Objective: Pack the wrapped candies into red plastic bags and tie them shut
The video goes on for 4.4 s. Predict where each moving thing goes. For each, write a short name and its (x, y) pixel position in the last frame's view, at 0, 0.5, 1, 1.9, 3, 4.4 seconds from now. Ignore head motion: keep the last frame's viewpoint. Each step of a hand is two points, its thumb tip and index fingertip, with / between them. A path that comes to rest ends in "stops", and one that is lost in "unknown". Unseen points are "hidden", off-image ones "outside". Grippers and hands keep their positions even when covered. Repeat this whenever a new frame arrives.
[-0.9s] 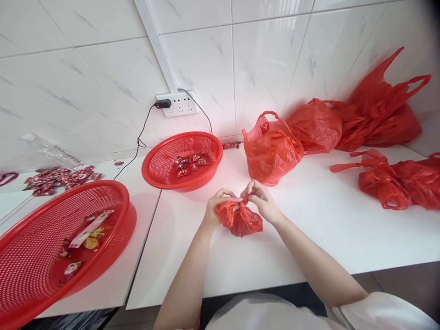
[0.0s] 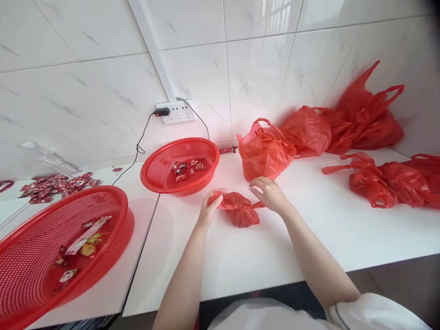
small filled red plastic bag: (240, 211) (230, 218) (377, 177) (380, 196) stops
empty red plastic bag: hidden hidden hidden hidden (222, 197) (229, 262)
left hand: (222, 196)/(226, 194) (219, 198)/(218, 196) (222, 198)/(221, 196) (223, 198)/(222, 199) (209, 188)/(230, 186) (250, 254)/(238, 263)
right hand: (250, 191)/(248, 188) (240, 228)/(226, 210) (368, 183)/(363, 169) (267, 141)/(263, 135) (246, 194)/(237, 198) (261, 225)/(270, 237)

